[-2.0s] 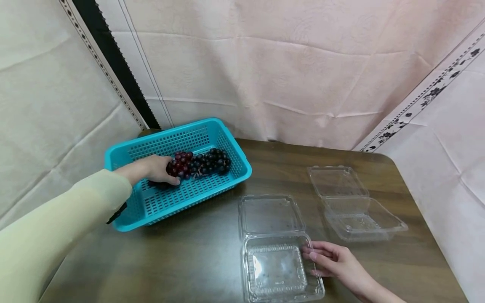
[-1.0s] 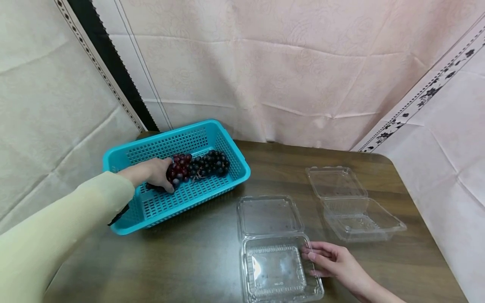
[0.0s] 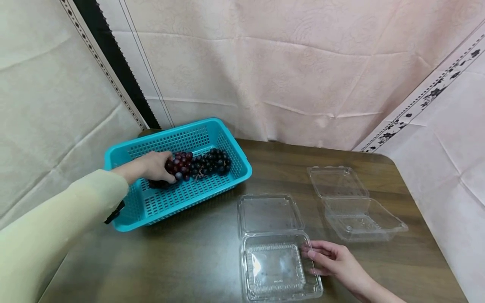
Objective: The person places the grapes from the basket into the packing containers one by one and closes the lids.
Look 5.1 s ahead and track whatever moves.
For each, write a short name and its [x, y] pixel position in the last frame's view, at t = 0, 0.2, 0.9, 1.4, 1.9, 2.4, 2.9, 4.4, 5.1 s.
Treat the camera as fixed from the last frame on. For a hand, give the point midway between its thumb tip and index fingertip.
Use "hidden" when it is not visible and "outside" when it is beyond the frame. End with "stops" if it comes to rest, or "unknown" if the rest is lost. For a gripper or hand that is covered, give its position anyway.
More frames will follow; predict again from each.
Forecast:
bunch of red grapes: [174, 168] [174, 169] [171, 174] [173, 172] [171, 171] [168, 158] [183, 145] [269, 193] [280, 216]
left hand: [173, 169] [172, 170] [169, 176] [172, 174] [168, 169] [167, 157] [182, 144] [267, 195] [278, 218]

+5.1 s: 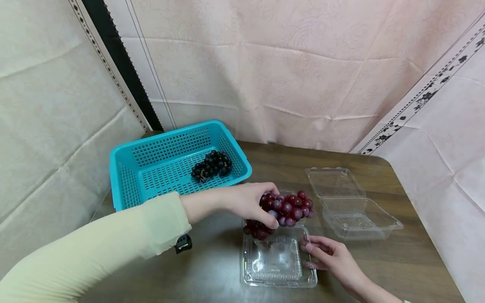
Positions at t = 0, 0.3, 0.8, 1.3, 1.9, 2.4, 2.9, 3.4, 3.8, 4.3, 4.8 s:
bunch of red grapes: [279, 211] [281, 223] [282, 237] [282, 241] [282, 246] [281, 250] [280, 252] [278, 252] stops
left hand: [276, 214] [277, 226] [277, 241] [278, 246] [275, 250] [277, 251] [276, 252] [276, 252] [278, 237] [274, 219] [259, 213]

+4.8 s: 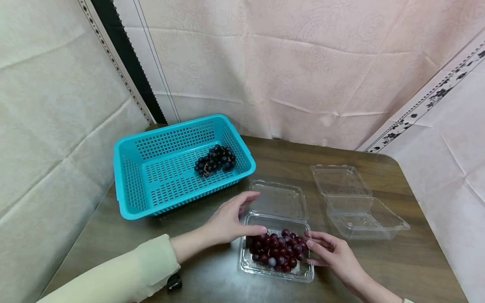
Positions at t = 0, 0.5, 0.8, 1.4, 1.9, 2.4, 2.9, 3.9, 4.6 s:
left hand: [261, 210] [254, 205] [251, 203] [251, 200] [252, 198] [257, 197] [261, 195] [263, 186] [260, 191]

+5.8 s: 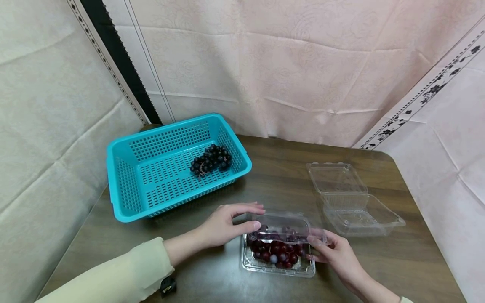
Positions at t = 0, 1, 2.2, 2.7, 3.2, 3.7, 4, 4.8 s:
left hand: [261, 218] [259, 230] [259, 238] [258, 239] [255, 232] [247, 225] [243, 229] [245, 253]
right hand: [306, 234] [318, 225] [306, 239] stops

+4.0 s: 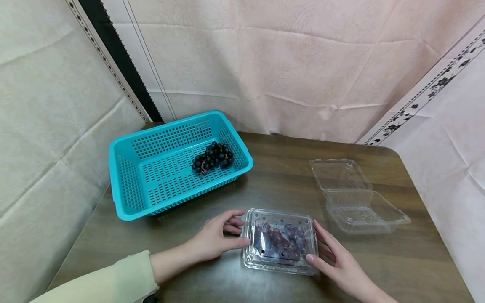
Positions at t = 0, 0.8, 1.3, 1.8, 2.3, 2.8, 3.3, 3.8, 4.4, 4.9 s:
left hand: [245, 227] [246, 251] [245, 258] [245, 258] [246, 257] [246, 256] [246, 255] stops
right hand: [307, 237] [307, 237] [308, 238] [307, 238] [308, 237] [313, 234] [315, 256] [316, 266] [312, 267] [311, 267]

